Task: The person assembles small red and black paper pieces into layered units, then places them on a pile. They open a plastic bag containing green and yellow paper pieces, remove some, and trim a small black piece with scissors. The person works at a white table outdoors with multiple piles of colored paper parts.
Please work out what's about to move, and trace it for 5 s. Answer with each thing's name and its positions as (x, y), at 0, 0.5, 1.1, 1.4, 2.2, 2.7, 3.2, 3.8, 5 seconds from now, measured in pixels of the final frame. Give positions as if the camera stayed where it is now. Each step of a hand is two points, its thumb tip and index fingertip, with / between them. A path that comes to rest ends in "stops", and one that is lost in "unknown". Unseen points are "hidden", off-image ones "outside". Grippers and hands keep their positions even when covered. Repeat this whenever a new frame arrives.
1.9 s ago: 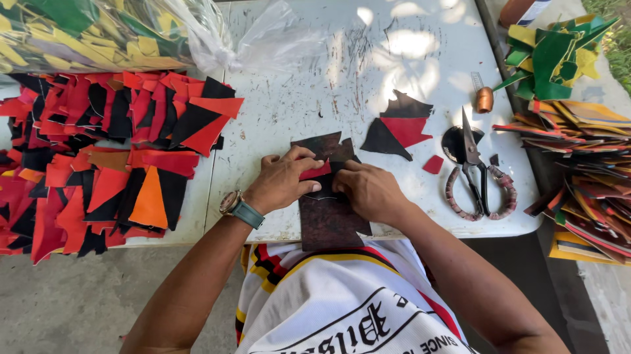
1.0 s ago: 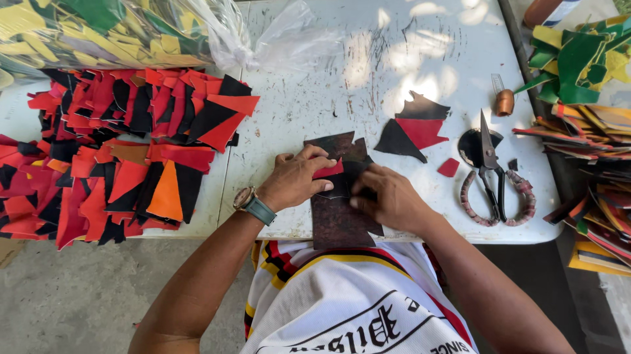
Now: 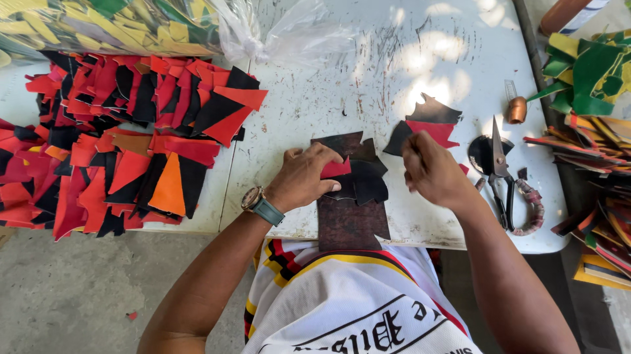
black and red patchwork with narrow red wedge: (345, 175) (272, 137) (218, 78) stops
black and red patchwork with broad red triangle: (426, 127) (426, 127) (426, 127) (415, 105) (437, 90) (416, 79) (425, 75) (427, 77) (411, 97)
small red piece: (463, 169) (463, 169) (463, 169) (440, 154) (440, 119) (440, 138) (420, 134) (415, 138) (406, 154)
left hand: (339, 188)/(340, 163) (265, 129)/(254, 127) (283, 93)/(270, 82) (416, 118)/(380, 82) (365, 88)/(380, 74) (388, 117)/(389, 107) (397, 119)/(394, 106) (395, 123)/(388, 104) (383, 151)/(383, 105)
right hand: (409, 153)/(410, 160) (344, 226)/(339, 206) (453, 154)/(450, 139) (433, 165)/(447, 142) (442, 118)/(441, 115) (437, 143)/(442, 122) (416, 137)/(425, 120) (408, 137)/(423, 121) (399, 155)/(405, 133)

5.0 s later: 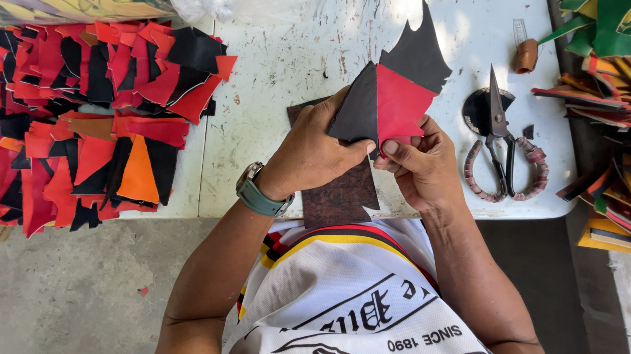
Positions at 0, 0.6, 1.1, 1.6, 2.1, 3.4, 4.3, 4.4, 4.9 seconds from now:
black and red patchwork with broad red triangle: (394, 92) (391, 94) (393, 99) (397, 103) (385, 87) (375, 90) (361, 188) (360, 185) (345, 195)
small red piece: (396, 144) (393, 145) (392, 148) (416, 140) (413, 131) (412, 127) (395, 181) (393, 183) (376, 185)
left hand: (369, 145)/(369, 91) (368, 143)/(364, 101) (371, 146)/(366, 108) (399, 128)/(405, 105) (396, 122)/(396, 104) (393, 129)/(385, 104) (369, 188)/(375, 143) (350, 191)/(369, 143) (358, 188)/(346, 177)
right hand: (389, 145)/(395, 119) (388, 146)/(403, 126) (381, 150)/(407, 135) (410, 152)/(414, 130) (411, 137)/(419, 127) (401, 135)/(416, 117) (393, 194)/(392, 180) (392, 195)/(389, 182) (380, 187)/(374, 185)

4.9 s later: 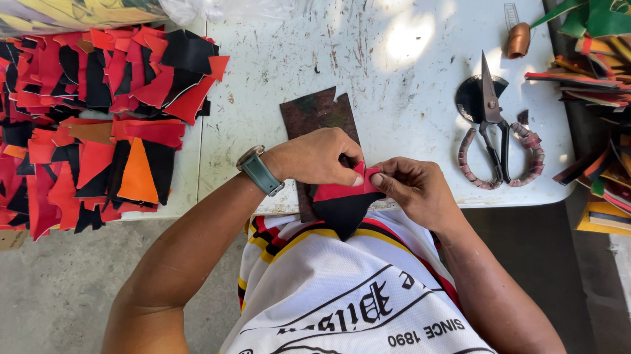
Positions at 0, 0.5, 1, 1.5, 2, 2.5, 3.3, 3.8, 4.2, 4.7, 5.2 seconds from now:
black and red patchwork with broad red triangle: (341, 189) (339, 191) (339, 192) (319, 183) (325, 140) (332, 140) (329, 132) (346, 89) (358, 88) (359, 109) (360, 114)
small red piece: (373, 177) (367, 180) (364, 181) (353, 164) (357, 154) (362, 154) (361, 146) (371, 126) (376, 131) (387, 129) (380, 140)
left hand: (354, 181)/(342, 171) (351, 179)/(342, 179) (349, 182)/(345, 181) (340, 171)/(344, 166) (299, 156)/(287, 123) (346, 198)/(345, 164) (318, 152)/(301, 130) (340, 140)/(336, 115) (345, 144)/(349, 133) (277, 138)/(260, 112) (334, 101)/(329, 73)
right hand: (376, 179)/(371, 177) (370, 182)/(366, 179) (367, 182)/(360, 181) (348, 179)/(351, 172) (398, 186)/(401, 164) (363, 187)/(367, 151) (357, 163)/(364, 141) (370, 133)/(368, 127) (360, 137)/(357, 125) (387, 167)/(396, 124) (377, 196)/(378, 171)

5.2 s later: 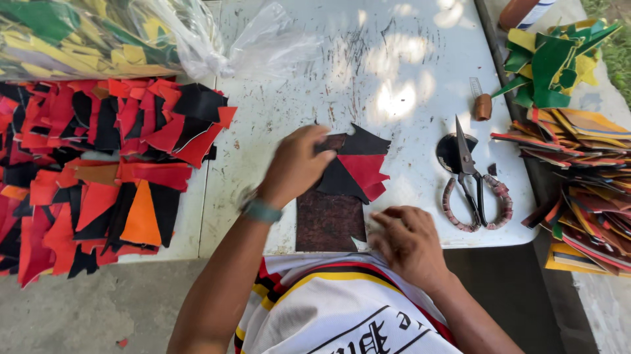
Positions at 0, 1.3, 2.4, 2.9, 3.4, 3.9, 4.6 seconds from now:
black and red patchwork with broad red triangle: (357, 166) (331, 183) (327, 180) (327, 180) (327, 180) (330, 178) (157, 196)
small red piece: (375, 190) (349, 161) (345, 159) (345, 159) (345, 159) (344, 159) hidden
left hand: (332, 153)/(328, 129) (299, 176)/(295, 174) (269, 159)/(270, 157) (266, 162)/(264, 157) (269, 163)/(267, 158) (317, 189)/(298, 154) (189, 219)/(141, 192)
right hand: (372, 240)/(372, 217) (354, 250)/(363, 224) (383, 219)/(386, 203) (377, 218)/(379, 205) (394, 115)/(382, 111) (396, 174)/(391, 168) (383, 179)/(382, 173)

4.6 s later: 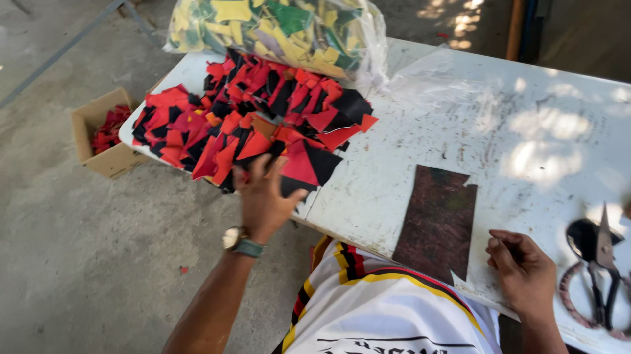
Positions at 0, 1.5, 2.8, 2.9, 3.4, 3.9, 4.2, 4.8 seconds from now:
black and red patchwork with broad red triangle: (301, 165) (265, 147) stops
dark brown rectangular sheet: (438, 224) (436, 234) (419, 228) (421, 228) (433, 221) stops
scissors with wrapped handles: (605, 265) (605, 265) (606, 268) (597, 262) (509, 235) (513, 217) stops
left hand: (303, 196)/(284, 159) (359, 153)/(363, 139) (460, 249)/(461, 215) (461, 246)/(461, 214) (459, 221)/(458, 203) (329, 51)/(311, 24) (283, 63)/(250, 34) (355, 157)/(355, 136)
right hand: (494, 243)/(493, 238) (446, 211)/(446, 194) (577, 310)/(606, 286) (570, 305)/(596, 279) (503, 265)/(521, 242) (464, 202)/(473, 183) (397, 130)/(410, 90) (399, 74)/(416, 81)

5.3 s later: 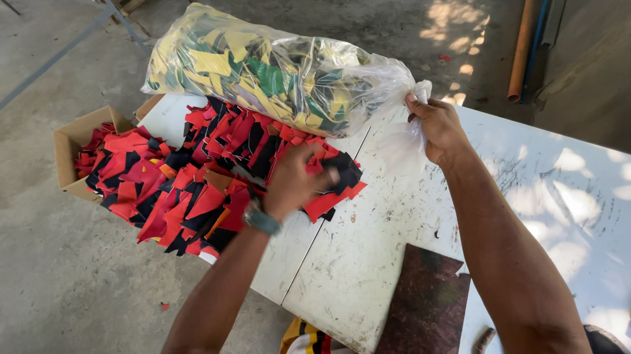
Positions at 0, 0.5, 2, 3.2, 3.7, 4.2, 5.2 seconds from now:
plastic bag of green and yellow pieces: (271, 77) (278, 72) (405, 108) (406, 142) (401, 136) (397, 130) (348, 131)
row of stacked red and black patchworks: (264, 152) (264, 152) (264, 152) (227, 120) (217, 124) stops
left hand: (334, 176)/(320, 152) (304, 129)/(285, 118) (363, 121)/(328, 89) (295, 165)/(299, 163) (72, 139)/(27, 148) (123, 152)/(103, 142) (291, 130)/(288, 114)
right hand: (409, 94)/(405, 104) (424, 70)/(415, 78) (576, 200)/(561, 206) (559, 256)/(557, 258) unknown

